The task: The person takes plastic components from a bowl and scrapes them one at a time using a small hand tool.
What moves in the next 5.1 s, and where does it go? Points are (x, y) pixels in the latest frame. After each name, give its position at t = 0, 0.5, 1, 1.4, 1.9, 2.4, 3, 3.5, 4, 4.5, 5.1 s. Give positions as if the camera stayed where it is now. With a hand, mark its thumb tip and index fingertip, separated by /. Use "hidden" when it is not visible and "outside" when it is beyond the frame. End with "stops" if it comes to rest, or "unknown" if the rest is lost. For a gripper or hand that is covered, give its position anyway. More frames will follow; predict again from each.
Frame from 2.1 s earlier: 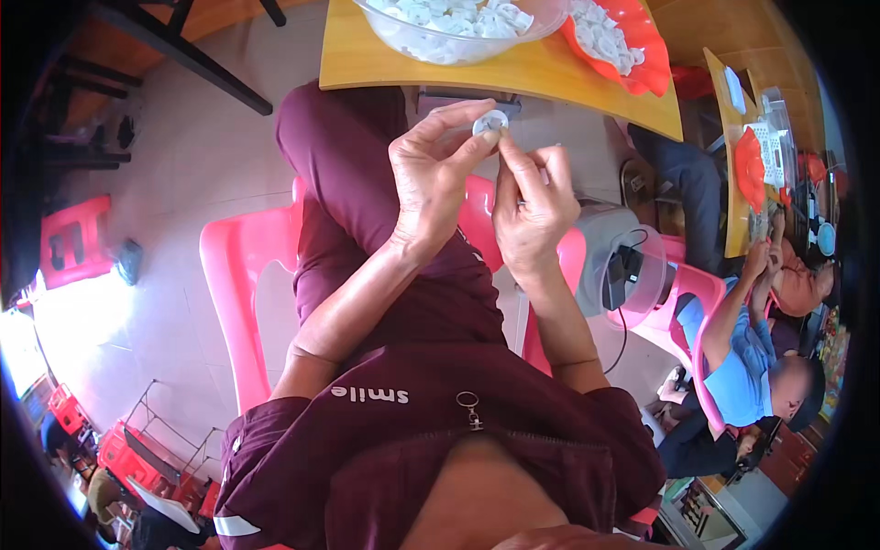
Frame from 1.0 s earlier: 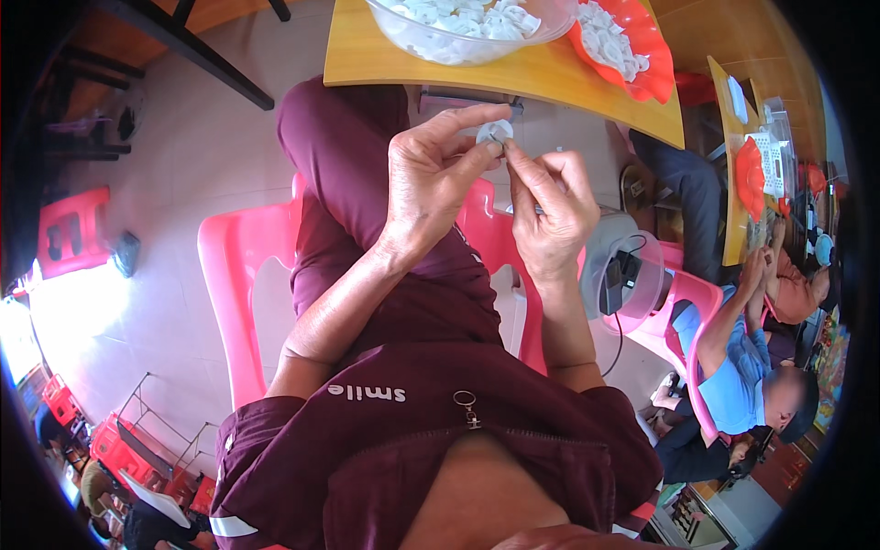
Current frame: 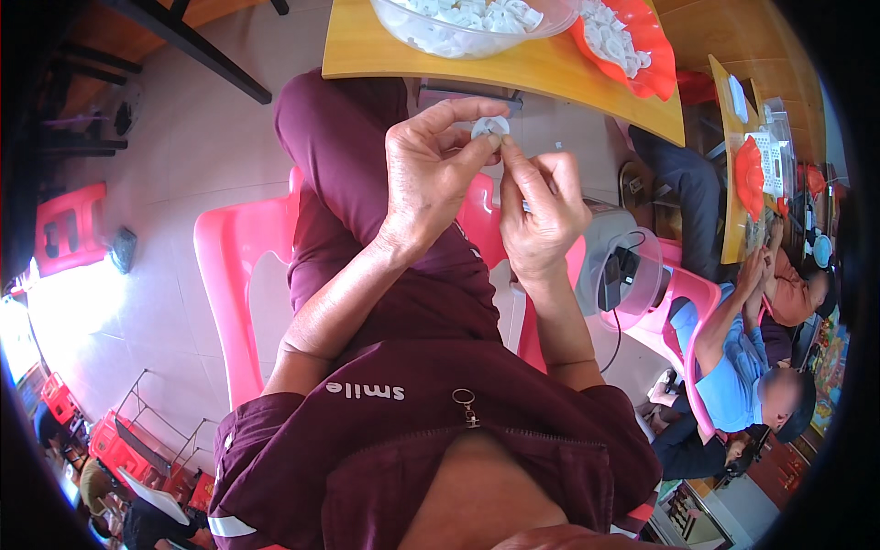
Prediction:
yellow-handled scraping tool: (523, 190) (513, 181) (516, 185) (514, 186) (509, 187) (509, 186) (530, 181) (534, 195) (541, 191) (537, 194) (527, 181)
left hand: (497, 136)/(499, 109) (490, 137)/(494, 111) (491, 140)/(496, 109) (491, 138)/(494, 110) (489, 138)/(494, 112) (487, 140)/(492, 115) (484, 147)/(490, 97) (474, 148)/(504, 102) (462, 119)/(507, 116) (470, 120)/(498, 120) (477, 130)/(495, 133)
right hand: (507, 168)/(506, 143) (499, 169)/(496, 141) (504, 171)/(502, 143) (502, 171)/(499, 142) (503, 167)/(495, 142) (503, 167)/(495, 145) (511, 161)/(508, 141) (507, 175)/(516, 153) (524, 166)/(528, 143) (519, 164)/(516, 141) (514, 176)/(503, 152)

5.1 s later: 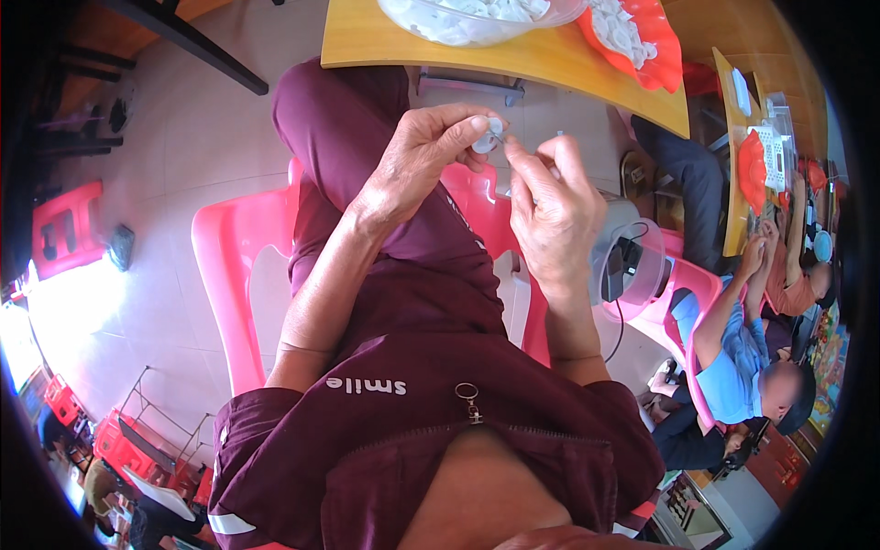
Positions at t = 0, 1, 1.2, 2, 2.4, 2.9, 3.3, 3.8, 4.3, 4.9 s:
white round plastic component: (488, 133) (479, 134) (479, 134) (484, 128) (480, 131) (472, 141) (459, 148) (489, 97) hidden hidden
yellow-handled scraping tool: (536, 173) (535, 175) (530, 179) (527, 172) (522, 178) (516, 169) (500, 175) (539, 153) (514, 151) (507, 149)
left hand: (485, 120)/(502, 123) (478, 112)/(495, 130) (479, 116)/(495, 130) (483, 112)/(499, 118) (481, 114)/(496, 123) (476, 122)/(489, 139) (462, 128)/(475, 145) (488, 77)/(504, 87) (675, 17)/outside outside
right hand: (522, 167)/(512, 143) (518, 159)/(514, 141) (512, 160)/(509, 146) (510, 160)/(506, 137) (506, 164)/(498, 142) (509, 164)/(500, 155) (498, 169)/(495, 167) (529, 137)/(525, 122) (503, 135)/(499, 126) (495, 137)/(494, 127)

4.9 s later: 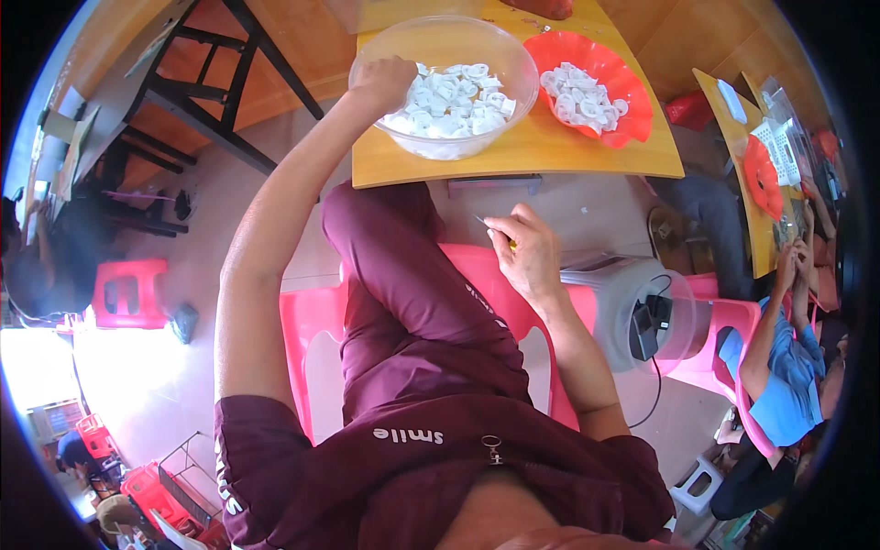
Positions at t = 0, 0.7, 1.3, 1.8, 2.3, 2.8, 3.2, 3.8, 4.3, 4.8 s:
white round plastic component: hidden (465, 201) (480, 204) (484, 205) (487, 219) (485, 216) (484, 216) (485, 214) (491, 215) (495, 215)
yellow-handled scraping tool: (506, 238) (523, 225) (526, 233) (523, 233) (523, 244) (524, 248) stops
left hand: (394, 90)/(400, 87) (437, 188)/(471, 174) (454, 199)/(479, 182) (462, 207)/(476, 185) (470, 219)/(475, 192) (476, 230)/(480, 195) (479, 231)/(480, 197) (481, 227)/(484, 196) (478, 226)/(487, 194) (487, 228)/(494, 193)
right hand: (495, 230)/(492, 221) (511, 223)/(511, 210) (516, 229)/(515, 214) (507, 229)/(506, 211) (505, 231)/(501, 215) (506, 235)/(503, 217) (508, 235)/(502, 218) (504, 234)/(501, 217) (502, 241)/(500, 223) (508, 238)/(510, 220)

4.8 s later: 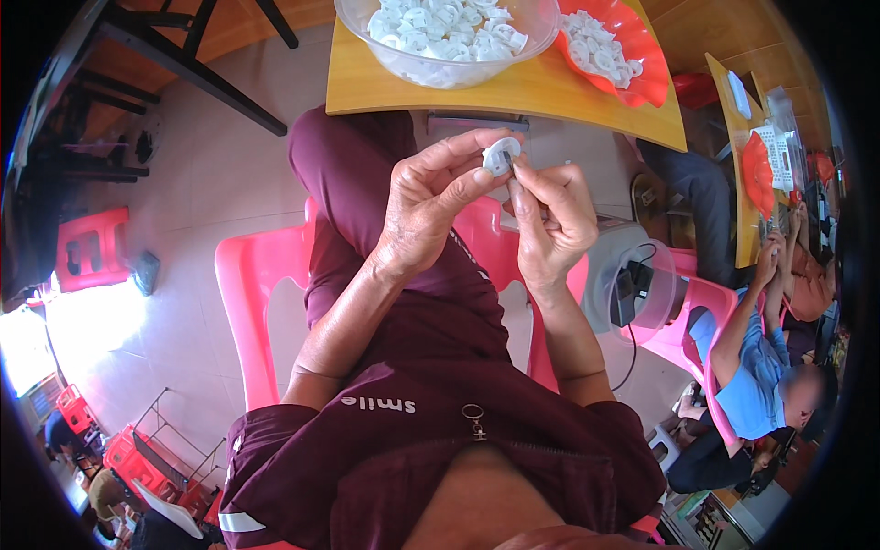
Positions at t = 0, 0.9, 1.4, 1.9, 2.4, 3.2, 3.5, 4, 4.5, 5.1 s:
white round plastic component: (500, 155) (492, 151) (494, 152) (494, 152) (488, 145) (494, 157) (488, 158) (481, 158) (486, 156) (484, 150)
right hand: (509, 184)/(516, 164) (504, 192)/(502, 165) (518, 186)/(517, 162) (509, 189)/(510, 163) (514, 190)/(512, 165) (510, 192)/(505, 162) (510, 191)/(500, 163) (504, 198)/(493, 163) (503, 193)/(496, 162) (504, 184)/(502, 158)

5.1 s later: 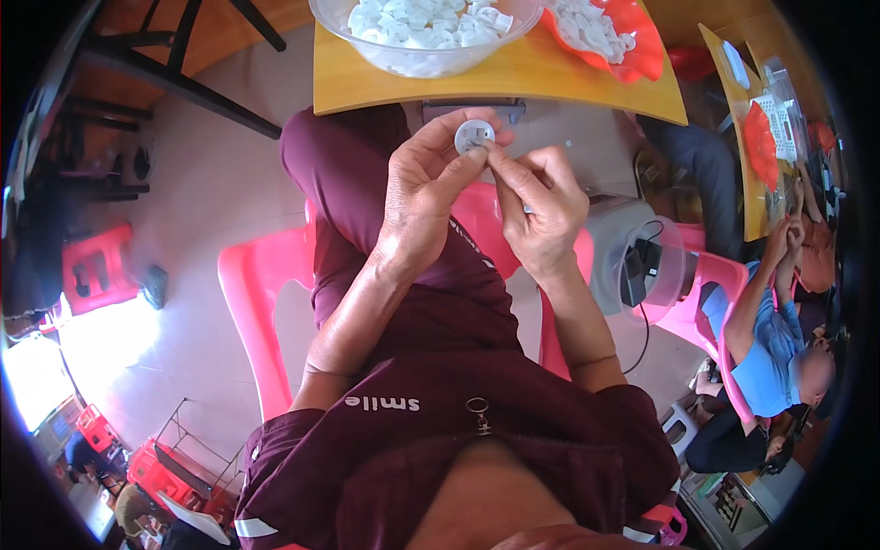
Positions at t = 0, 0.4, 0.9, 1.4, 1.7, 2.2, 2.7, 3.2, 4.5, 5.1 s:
white round plastic component: (474, 137) (469, 143) (466, 147) (463, 151) (460, 154) (460, 156) (456, 149) (463, 153) (485, 192) (479, 183)
yellow-handled scraping tool: (520, 190) (514, 183) (510, 179) (511, 178) (503, 185) (497, 188) (508, 177) (510, 178) (530, 176) (530, 176)
left hand: (485, 150)/(490, 115) (481, 148)/(487, 120) (474, 150)/(482, 122) (475, 152)/(485, 132) (469, 156)/(482, 137) (466, 156)/(483, 141) (444, 141)/(469, 114) (448, 143)/(466, 126) (460, 141)/(501, 174) (457, 136)/(498, 169)
right hand: (499, 170)/(494, 144) (496, 173)/(488, 148) (490, 181)/(483, 152) (493, 177)/(485, 150) (483, 193)/(479, 161) (481, 189)/(480, 165) (501, 178)/(493, 155) (499, 182)/(490, 156) (513, 162)/(512, 144) (510, 162)/(510, 145)

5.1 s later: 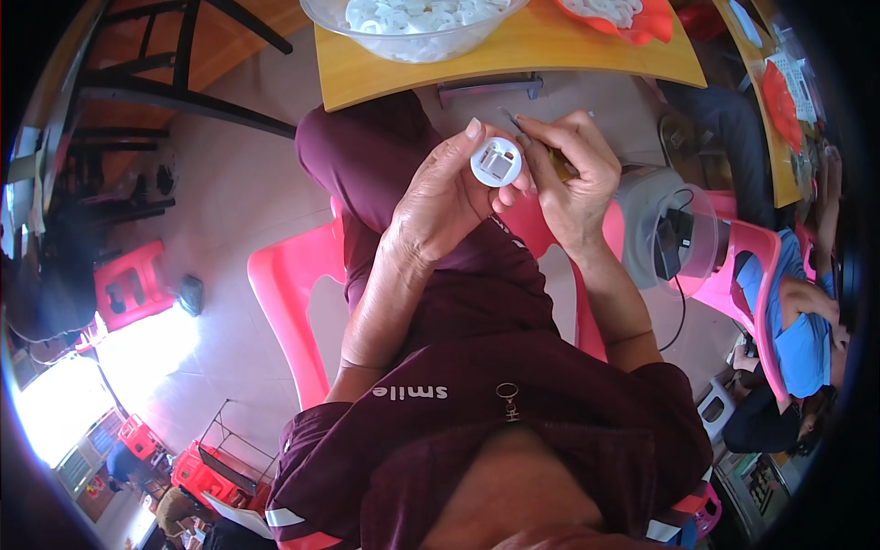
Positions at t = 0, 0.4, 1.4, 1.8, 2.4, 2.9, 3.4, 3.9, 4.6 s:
white round plastic component: (496, 162) (501, 163) (450, 154) (452, 158) (450, 155) (453, 162) (459, 158) (439, 133) hidden
yellow-handled scraping tool: (549, 151) (547, 151) (511, 160) (507, 163) (499, 178) (497, 177) (494, 178) (512, 159) (505, 151)
left hand: (468, 117)/(514, 147) (475, 125)/(509, 142) (438, 116)/(473, 148) (442, 119)/(463, 150) (441, 121)/(460, 148) (446, 127)/(460, 154) (453, 131)/(459, 154) (431, 98)/(439, 126) outside
right hand: (527, 138)/(524, 121) (528, 138)/(524, 121) (500, 166)/(491, 154) (494, 170)/(487, 158) (488, 170)/(484, 161) (487, 182)/(482, 171) (483, 182)/(489, 189) (502, 153)/(504, 154) (503, 146)/(506, 148)

